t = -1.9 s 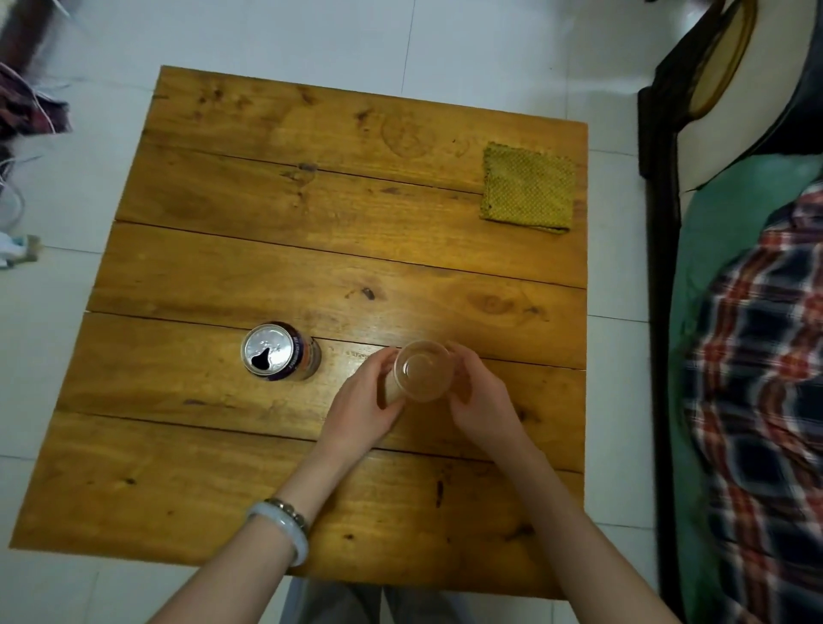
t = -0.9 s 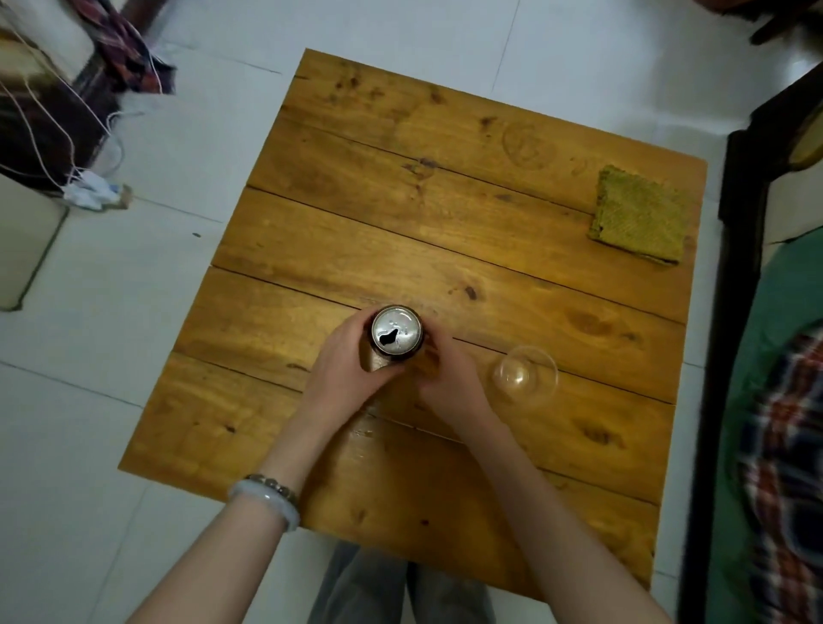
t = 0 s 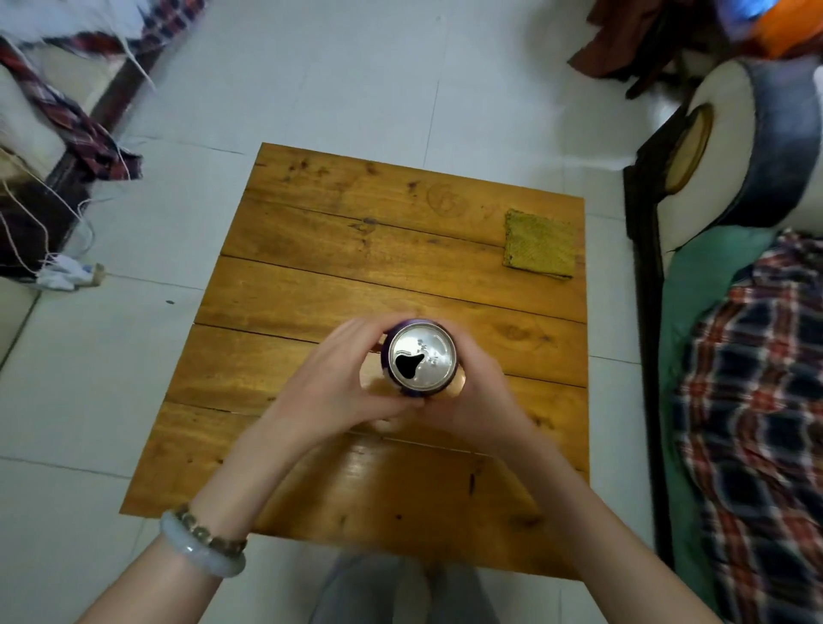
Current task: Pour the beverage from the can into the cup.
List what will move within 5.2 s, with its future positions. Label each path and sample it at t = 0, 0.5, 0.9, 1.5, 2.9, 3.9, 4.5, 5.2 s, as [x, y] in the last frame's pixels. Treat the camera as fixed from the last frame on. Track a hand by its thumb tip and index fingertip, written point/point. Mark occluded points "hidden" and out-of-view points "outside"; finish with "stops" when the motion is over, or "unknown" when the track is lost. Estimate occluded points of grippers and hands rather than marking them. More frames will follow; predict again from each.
blue Pepsi can: [419, 358] [560, 377] [542, 387] [521, 379] [513, 371] stops
left hand: [421, 405]/[422, 317] [570, 424]/[539, 358] [561, 410]/[512, 381] [529, 398]/[507, 376] [515, 396]/[511, 377] stops
right hand: [404, 402]/[416, 320] [543, 424]/[555, 349] [528, 415]/[539, 362] [513, 403]/[523, 359] [515, 393]/[525, 344] stops

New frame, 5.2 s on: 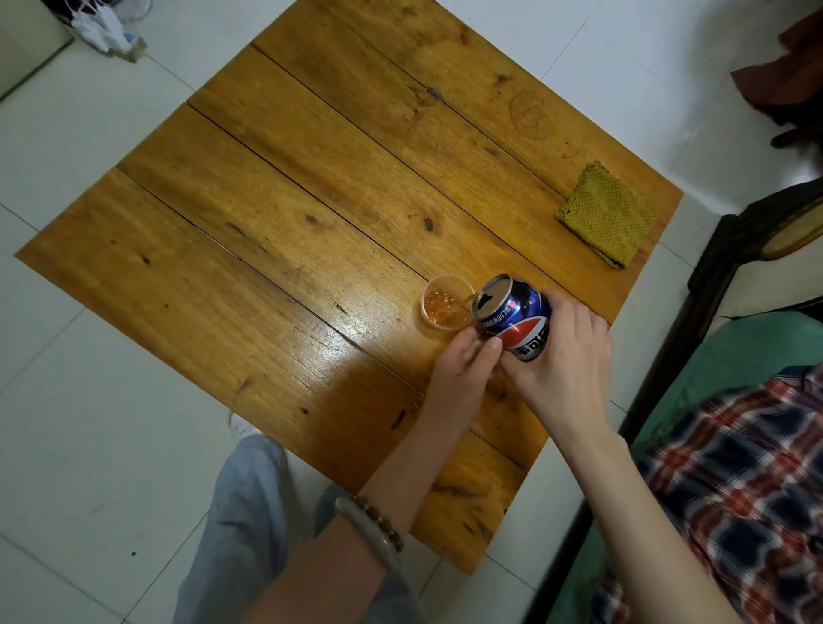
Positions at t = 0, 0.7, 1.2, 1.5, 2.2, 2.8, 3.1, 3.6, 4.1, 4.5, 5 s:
right hand: [503, 343]/[541, 293] [505, 340]/[543, 290] [505, 342]/[544, 288] [507, 342]/[545, 287] [508, 342]/[546, 287] [510, 342]/[547, 286] [510, 342]/[547, 284] [513, 341]/[549, 285] stops

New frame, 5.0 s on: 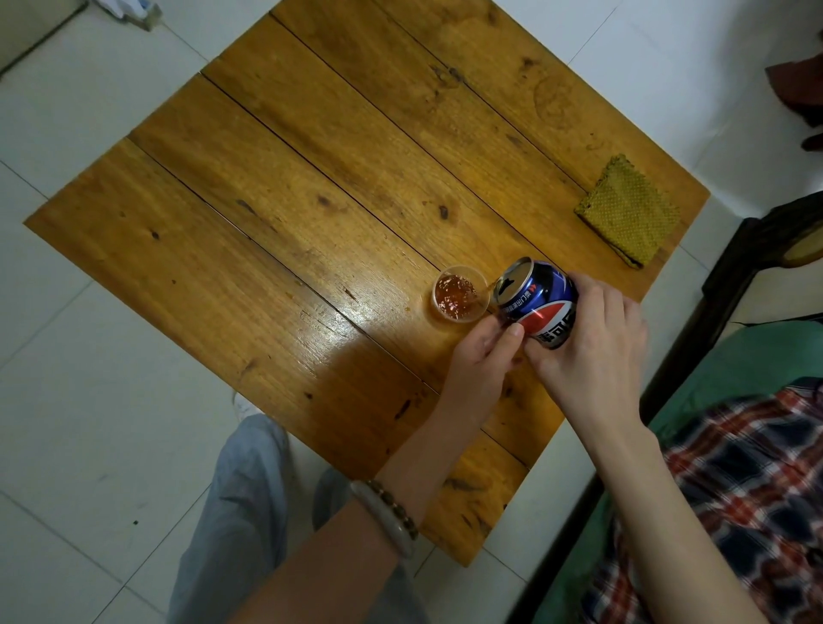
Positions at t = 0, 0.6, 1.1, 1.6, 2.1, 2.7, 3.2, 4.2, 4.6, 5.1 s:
blue Pepsi can: [536, 301] [536, 301] [535, 301] [534, 300] [533, 299] [532, 299] [533, 297] [532, 283] [482, 226] [380, 208]
left hand: [519, 329]/[528, 311] [518, 331]/[530, 314] [518, 330]/[528, 310] [514, 329]/[524, 314] [514, 328]/[524, 311] [512, 329]/[523, 312] [513, 327]/[524, 310] [507, 315]/[520, 296] [449, 260]/[454, 227] [330, 217]/[346, 193]
right hand: [530, 333]/[572, 277] [528, 335]/[571, 277] [528, 335]/[572, 277] [528, 335]/[570, 277] [527, 335]/[568, 275] [526, 333]/[567, 275] [525, 331]/[569, 272] [515, 314]/[566, 256] [439, 257]/[513, 199] [339, 239]/[401, 192]

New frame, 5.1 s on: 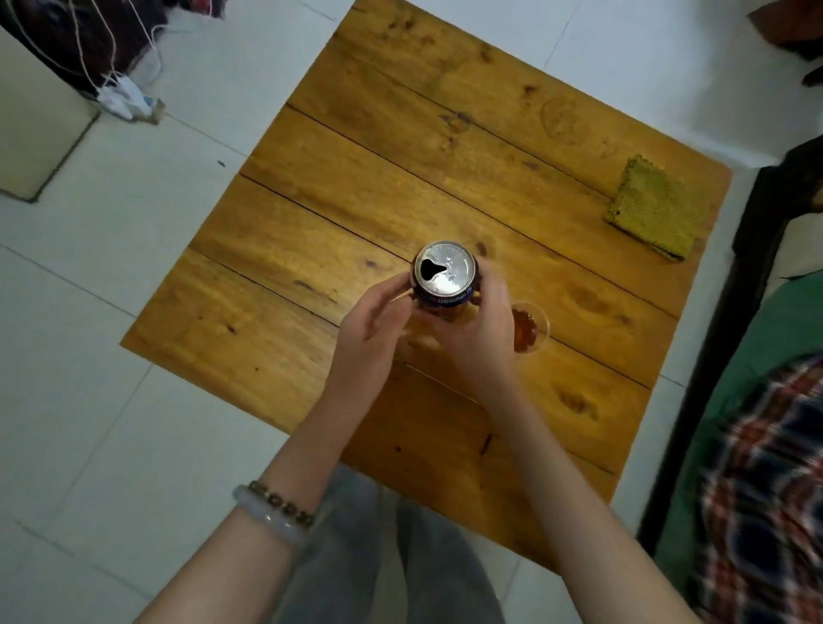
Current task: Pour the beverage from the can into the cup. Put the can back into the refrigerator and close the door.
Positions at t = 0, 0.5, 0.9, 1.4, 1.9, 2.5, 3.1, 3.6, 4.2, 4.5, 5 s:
blue Pepsi can: [445, 278] [434, 289] [436, 293] [434, 296] [350, 350] hidden hidden hidden hidden hidden hidden
left hand: [408, 300]/[415, 273] [400, 298]/[408, 281] [402, 308]/[411, 284] [450, 324]/[428, 272] [393, 393]/[331, 326] unknown
right hand: [411, 311]/[457, 256] [407, 308]/[441, 271] [415, 316]/[444, 279] [449, 339]/[448, 297] [425, 340]/[391, 358] unknown

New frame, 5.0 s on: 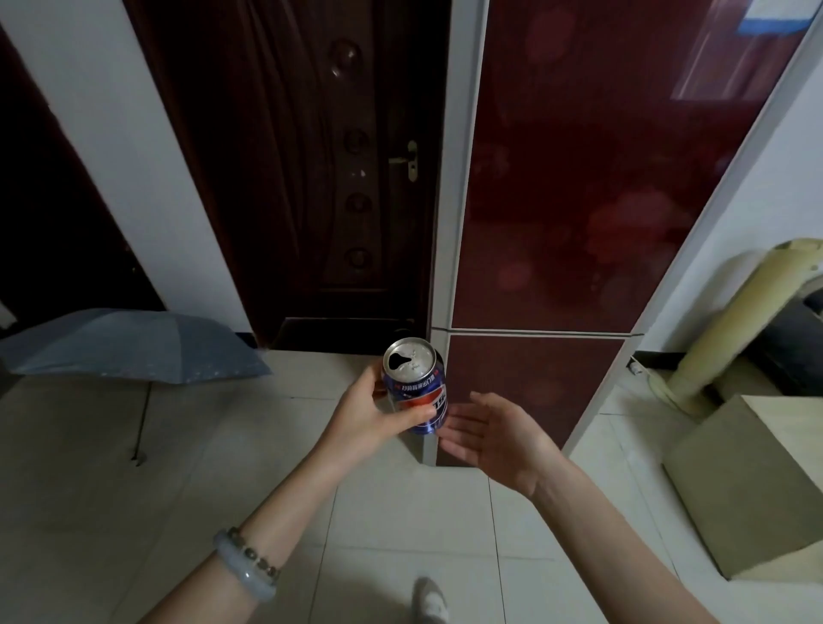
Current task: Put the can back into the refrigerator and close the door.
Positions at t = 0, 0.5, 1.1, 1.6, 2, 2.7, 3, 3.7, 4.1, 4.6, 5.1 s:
blue Pepsi can: [415, 385] [414, 250] [390, 194] [378, 199] [377, 204] [467, 282] [564, 321] outside outside outside outside
dark red upper refrigerator door: [598, 154] [598, 154] [598, 154] [596, 134] [607, 123] [656, 196] [761, 224] outside outside outside outside
left hand: [433, 415]/[412, 362] [431, 263]/[413, 237] [403, 202]/[392, 180] [386, 208]/[380, 183] [389, 211]/[381, 190] [473, 303]/[473, 259] [569, 347]/[575, 297] outside outside outside outside
right hand: [466, 398]/[442, 413] [449, 270]/[434, 278] [431, 216]/[426, 206] [454, 205]/[452, 208] [434, 205]/[433, 200] [563, 330]/[552, 304] [707, 401]/[704, 352] outside outside outside outside

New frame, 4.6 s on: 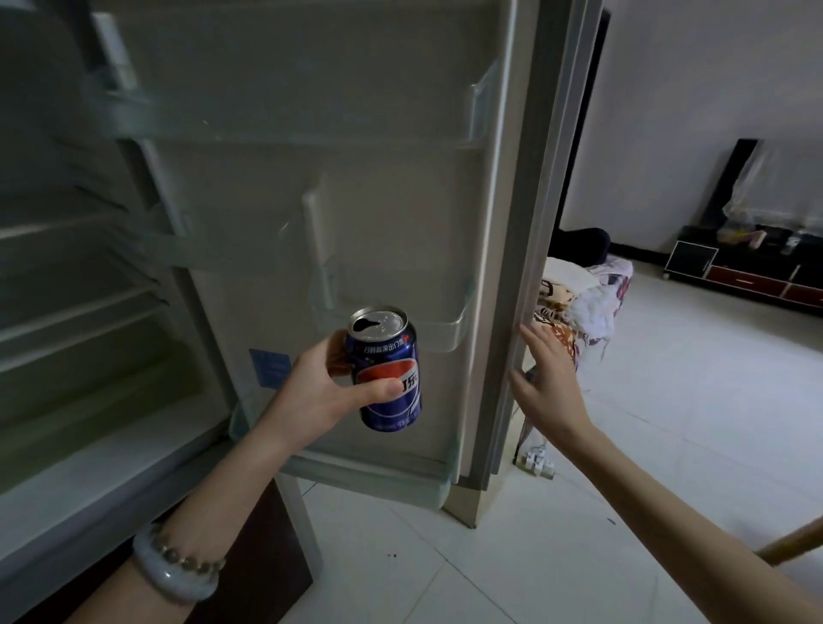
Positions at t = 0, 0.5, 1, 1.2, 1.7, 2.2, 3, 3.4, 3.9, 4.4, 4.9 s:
blue Pepsi can: [385, 368] [385, 260] [396, 268] [398, 277] [401, 279] [401, 279] [401, 279] [401, 279] hidden hidden hidden
dark red upper refrigerator door: [334, 238] [334, 238] [334, 238] [334, 238] [334, 238] [334, 238] [343, 280] [264, 329] [26, 305] outside outside
left hand: [403, 390]/[387, 337] [411, 267]/[386, 231] [416, 277]/[398, 248] [417, 284]/[401, 258] [407, 289]/[347, 247] [479, 362]/[451, 320] [367, 453]/[341, 398] outside/[184, 612] outside outside outside
right hand: [511, 367]/[522, 316] [440, 289]/[411, 252] [434, 286]/[410, 269] [430, 288]/[417, 294] [466, 292]/[448, 261] [547, 352]/[522, 323] [541, 426]/[518, 371] [427, 595]/[373, 537] outside outside outside

